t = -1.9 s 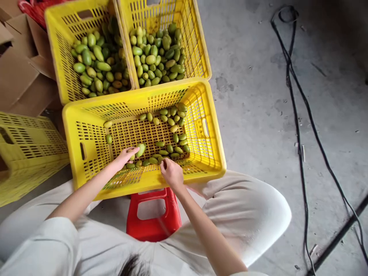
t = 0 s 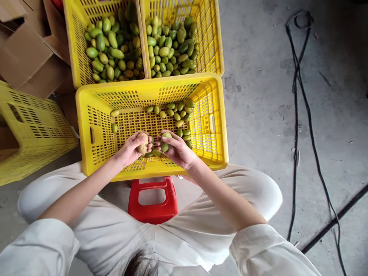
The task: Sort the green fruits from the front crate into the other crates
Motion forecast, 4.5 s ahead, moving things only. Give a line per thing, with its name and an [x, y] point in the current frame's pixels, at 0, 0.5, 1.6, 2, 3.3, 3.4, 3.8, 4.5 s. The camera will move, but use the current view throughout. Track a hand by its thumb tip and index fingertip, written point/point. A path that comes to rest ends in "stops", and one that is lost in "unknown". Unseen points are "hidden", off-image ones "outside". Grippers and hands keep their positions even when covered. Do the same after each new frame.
right hand: [162, 138]/[163, 133] [167, 132]/[162, 133] [164, 132]/[159, 137] [159, 140]/[159, 135] [162, 138]/[165, 133] [160, 139]/[164, 137] [166, 130]/[162, 129] [167, 130]/[163, 128]

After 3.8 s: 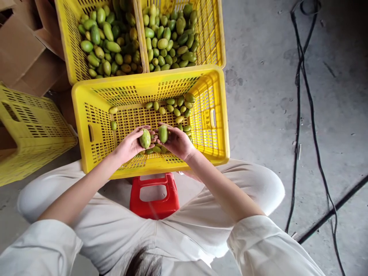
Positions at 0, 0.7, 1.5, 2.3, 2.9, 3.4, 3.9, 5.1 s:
green mango with a tan-yellow side: [145, 139] [144, 137] [139, 141] [136, 132] [141, 135] [137, 142] [134, 135] [138, 141]
small green mango: [163, 134] [164, 134] [165, 135] [169, 135] [164, 131] [169, 137] [174, 133] [171, 139]
left hand: [146, 130]/[149, 128] [143, 129]/[146, 128] [148, 135]/[146, 133] [144, 129]/[144, 123] [152, 142]/[152, 128] [145, 129]/[145, 138] [141, 123]/[141, 128] [147, 130]/[145, 135]
right hand: [166, 126]/[162, 125] [167, 126]/[162, 125] [162, 133]/[162, 128] [164, 129]/[168, 126] [161, 137]/[162, 125] [165, 127]/[163, 130] [170, 123]/[171, 124] [164, 129]/[166, 132]

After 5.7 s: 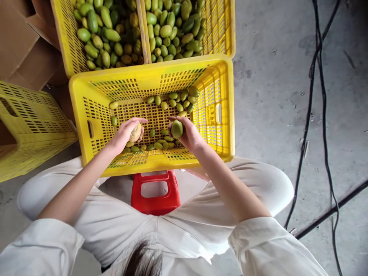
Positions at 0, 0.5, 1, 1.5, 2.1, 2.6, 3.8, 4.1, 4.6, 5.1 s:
green mango with a tan-yellow side: [135, 132] [139, 138] [131, 135] [138, 131] [147, 146] [137, 137] [143, 137] [126, 124] [142, 141] [128, 127]
small green mango: [177, 129] [171, 137] [175, 134] [178, 124] [169, 132] [172, 130] [173, 128] [175, 130] [173, 132] [176, 131]
left hand: [142, 119]/[146, 125] [148, 125]/[148, 130] [141, 122]/[138, 127] [138, 122]/[144, 121] [152, 137]/[153, 136] [148, 129]/[145, 131] [155, 139]/[150, 134] [131, 112]/[134, 116] [155, 136]/[148, 147] [140, 121]/[135, 122]
right hand: [173, 117]/[169, 122] [163, 125]/[163, 128] [167, 122]/[167, 125] [173, 117]/[175, 114] [159, 129]/[163, 128] [165, 127]/[167, 123] [163, 124]/[163, 127] [170, 116]/[166, 124] [169, 117]/[171, 131] [165, 126]/[170, 124]

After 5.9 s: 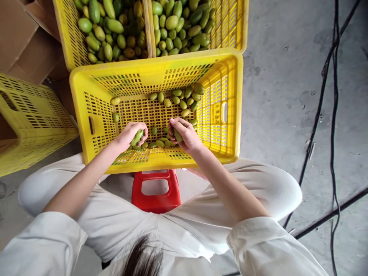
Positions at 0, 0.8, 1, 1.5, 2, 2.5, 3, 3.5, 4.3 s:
green mango with a tan-yellow side: [137, 137] [136, 128] [135, 121] [142, 134] [133, 127] [131, 123] [132, 122] [127, 128] [142, 137]
small green mango: [178, 134] [179, 132] [179, 121] [180, 127] [178, 126] [178, 121] [183, 126] [182, 130] [180, 135]
left hand: [149, 126]/[145, 134] [146, 119]/[144, 120] [135, 110]/[139, 113] [148, 120]/[151, 127] [143, 118]/[141, 118] [138, 111]/[137, 115] [131, 108]/[135, 115] [130, 102]/[134, 122] [153, 123]/[150, 131]
right hand: [169, 119]/[172, 127] [174, 114]/[173, 125] [181, 110]/[179, 115] [174, 117]/[175, 118] [177, 113]/[175, 120] [180, 109]/[172, 116] [180, 112]/[178, 117] [175, 117]/[181, 119] [176, 112]/[173, 128]

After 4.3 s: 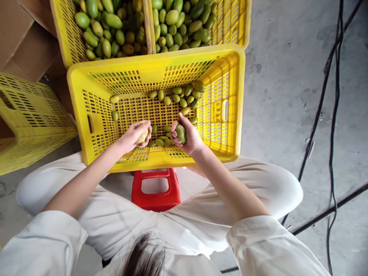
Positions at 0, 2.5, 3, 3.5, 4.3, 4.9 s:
pale yellow mango: [132, 139] [132, 139] [133, 136] [133, 133] [136, 120] [137, 124]
plump dark green mango: hidden hidden hidden hidden [186, 119] [175, 124]
left hand: [153, 122]/[150, 130] [134, 144]/[132, 137] [137, 143]/[134, 139] [138, 135]/[137, 137] [139, 103]/[142, 116] [145, 117]/[143, 128]

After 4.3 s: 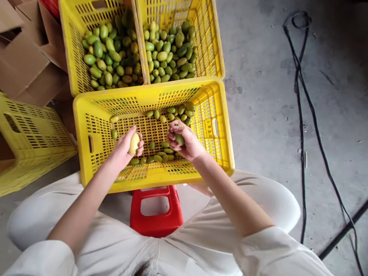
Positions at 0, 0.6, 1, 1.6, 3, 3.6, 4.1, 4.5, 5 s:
pale yellow mango: [134, 143] [132, 151] [144, 148] [141, 147] [137, 147] [135, 154] [132, 153] [140, 141] [133, 150]
plump dark green mango: [179, 139] [170, 144] [166, 145] [172, 147] [171, 145] [175, 146] [177, 138] [168, 137] [175, 144]
left hand: [137, 125]/[140, 137] [142, 138]/[140, 148] [145, 143]/[147, 142] [140, 137]/[147, 142] [136, 131]/[143, 139] [143, 135]/[143, 151] [142, 143]/[139, 145] [139, 139]/[142, 135] [142, 139]/[140, 141]
right hand: [171, 126]/[174, 129] [160, 144]/[164, 138] [168, 137]/[162, 137] [171, 130]/[164, 140] [171, 131]/[163, 134] [169, 130]/[165, 140] [170, 139]/[172, 134] [173, 129]/[165, 128] [173, 127]/[167, 136]

